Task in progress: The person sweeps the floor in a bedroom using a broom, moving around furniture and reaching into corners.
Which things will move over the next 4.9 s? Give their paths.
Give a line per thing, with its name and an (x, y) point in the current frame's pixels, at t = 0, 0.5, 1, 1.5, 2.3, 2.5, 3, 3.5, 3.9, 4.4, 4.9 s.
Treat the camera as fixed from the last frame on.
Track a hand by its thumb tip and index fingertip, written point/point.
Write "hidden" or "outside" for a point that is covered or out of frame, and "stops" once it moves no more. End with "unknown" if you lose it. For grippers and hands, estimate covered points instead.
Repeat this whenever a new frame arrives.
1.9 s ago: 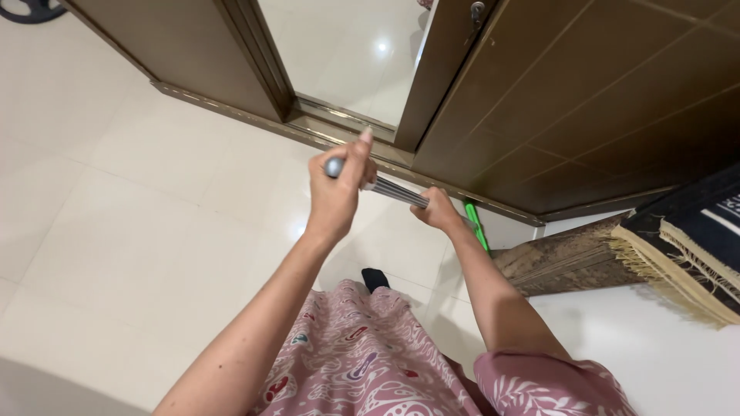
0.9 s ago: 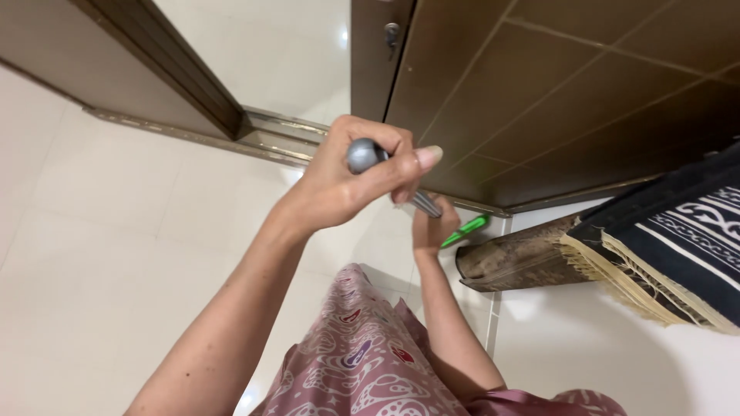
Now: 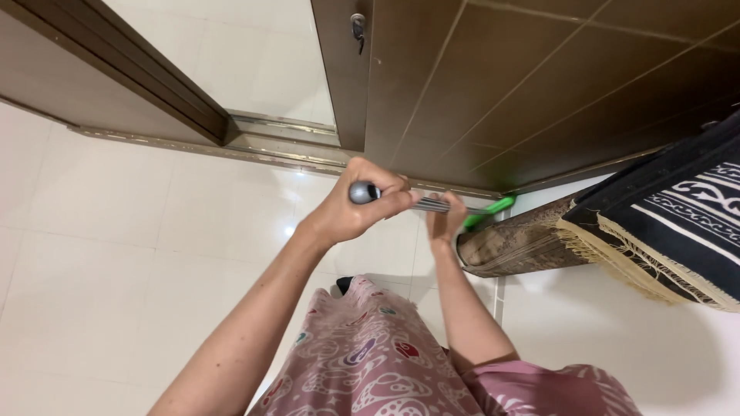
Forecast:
green broom with grey handle: (439, 206) (412, 209) (332, 211) (190, 252) (285, 296) (212, 345) (21, 404) (151, 321) outside outside outside
left hand: (414, 201)/(377, 215) (427, 149)/(361, 200) (225, 155)/(244, 204) outside/(40, 303) (132, 323)/(149, 360) outside outside outside outside outside outside
right hand: (430, 198)/(436, 211) (399, 197)/(400, 206) (330, 207)/(339, 217) (205, 250)/(226, 252) (309, 266)/(317, 270) (247, 304)/(255, 309) (99, 348)/(102, 332) (206, 279)/(219, 279) (80, 293)/(92, 294) outside (100, 260)/(113, 260)

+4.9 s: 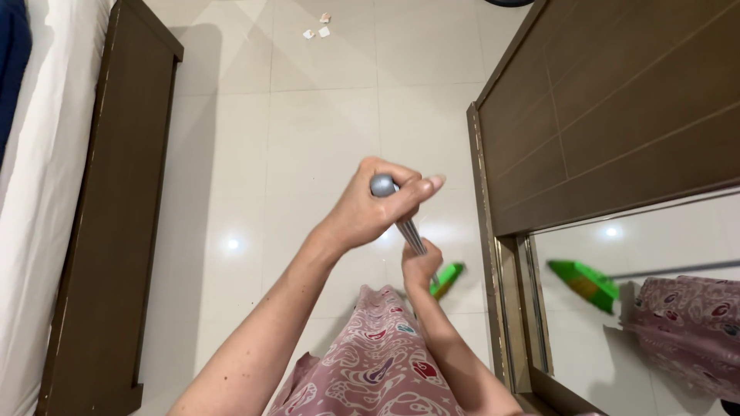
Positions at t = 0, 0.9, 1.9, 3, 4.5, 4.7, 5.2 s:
green broom with grey handle: (419, 248) (129, 298) (198, 231) (216, 331) (266, 177) (299, 162) (364, 28)
left hand: (435, 183)/(395, 220) outside (206, 140)/(231, 168) (208, 241)/(224, 259) (266, 100)/(268, 160) (318, 82)/(322, 122) outside
right hand: (411, 241)/(412, 250) (175, 296)/(175, 285) (225, 238)/(239, 233) (237, 357)/(245, 350) (263, 228)/(248, 240) (308, 147)/(306, 159) outside/(376, 17)

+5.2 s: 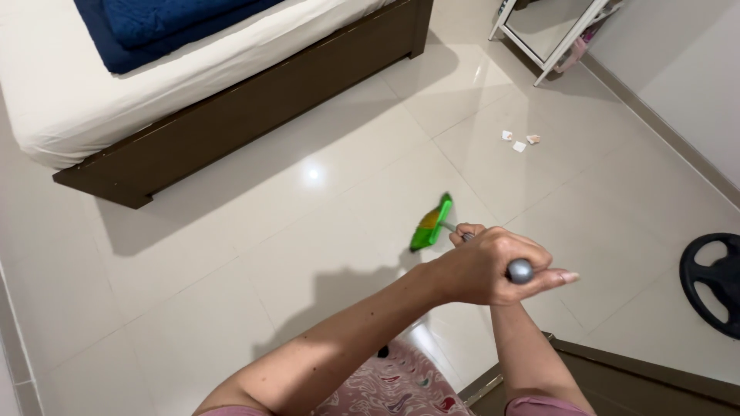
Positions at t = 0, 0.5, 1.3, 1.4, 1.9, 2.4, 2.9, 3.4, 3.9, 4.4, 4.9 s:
green broom with grey handle: (467, 237) (447, 216) (502, 248) (494, 238) (398, 147) (365, 135) (425, 148) (263, 130) (323, 100) (411, 57) (424, 67)
left hand: (562, 282)/(513, 290) (537, 193)/(463, 232) (588, 219)/(535, 242) (578, 200)/(529, 232) (447, 94)/(397, 154) (375, 94)/(350, 120) (426, 129)/(381, 140) (305, 72)/(266, 100) (372, 82)/(337, 93) (478, 15)/(443, 33) outside
right hand: (514, 207)/(506, 227) (458, 187)/(446, 205) (476, 225)/(473, 229) (464, 220)/(463, 223) (338, 208)/(342, 208) (316, 177)/(326, 162) (382, 167)/(402, 151) (292, 138)/(296, 140) (318, 122)/(324, 130) (404, 84)/(411, 96) (412, 94)/(412, 99)

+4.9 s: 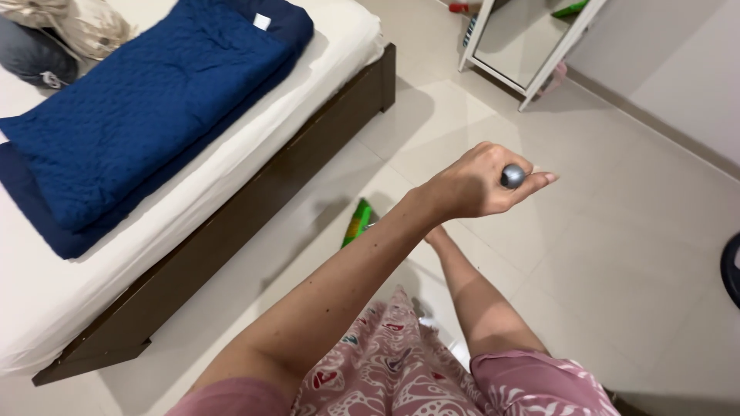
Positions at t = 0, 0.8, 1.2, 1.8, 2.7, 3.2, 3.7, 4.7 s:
green broom with grey handle: (428, 208) (511, 167) (418, 137) (464, 107) (588, 32) (676, 8) (593, 15) (638, 38)
left hand: (554, 179)/(494, 199) (598, 80)/(529, 108) (513, 77)/(457, 87) (510, 7)/(456, 26) (683, 28)/(627, 30) outside outside outside
right hand: (409, 201)/(409, 200) (493, 177)/(495, 182) (384, 138)/(394, 125) (454, 125)/(456, 139) (576, 59)/(574, 60) (684, 33)/(658, 41) (525, 42)/(511, 39) (620, 53)/(623, 51)

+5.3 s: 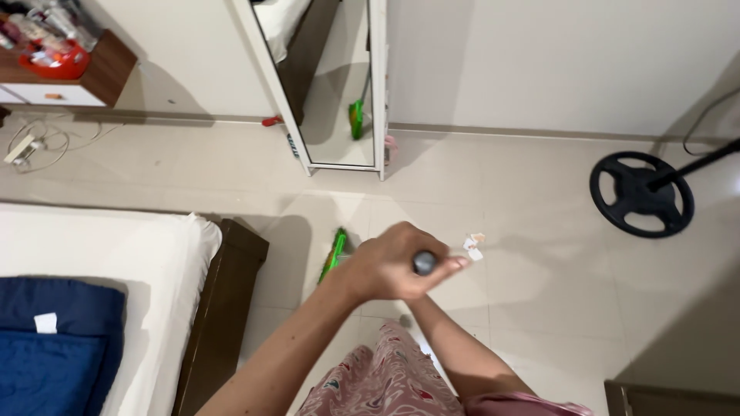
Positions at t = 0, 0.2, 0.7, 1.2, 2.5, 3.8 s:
green broom with grey handle: (376, 259) (375, 261) (352, 307) (315, 309) (348, 247) (459, 332)
left hand: (462, 268)/(416, 285) (487, 287)/(439, 288) (488, 383)/(467, 335) outside/(330, 371) (330, 326)/(329, 309) (336, 349)/(335, 322)
right hand: (381, 248)/(371, 240) (403, 245)/(394, 236) (378, 297)/(371, 283) (337, 325)/(336, 321) (346, 278)/(354, 273) (482, 368)/(488, 368)

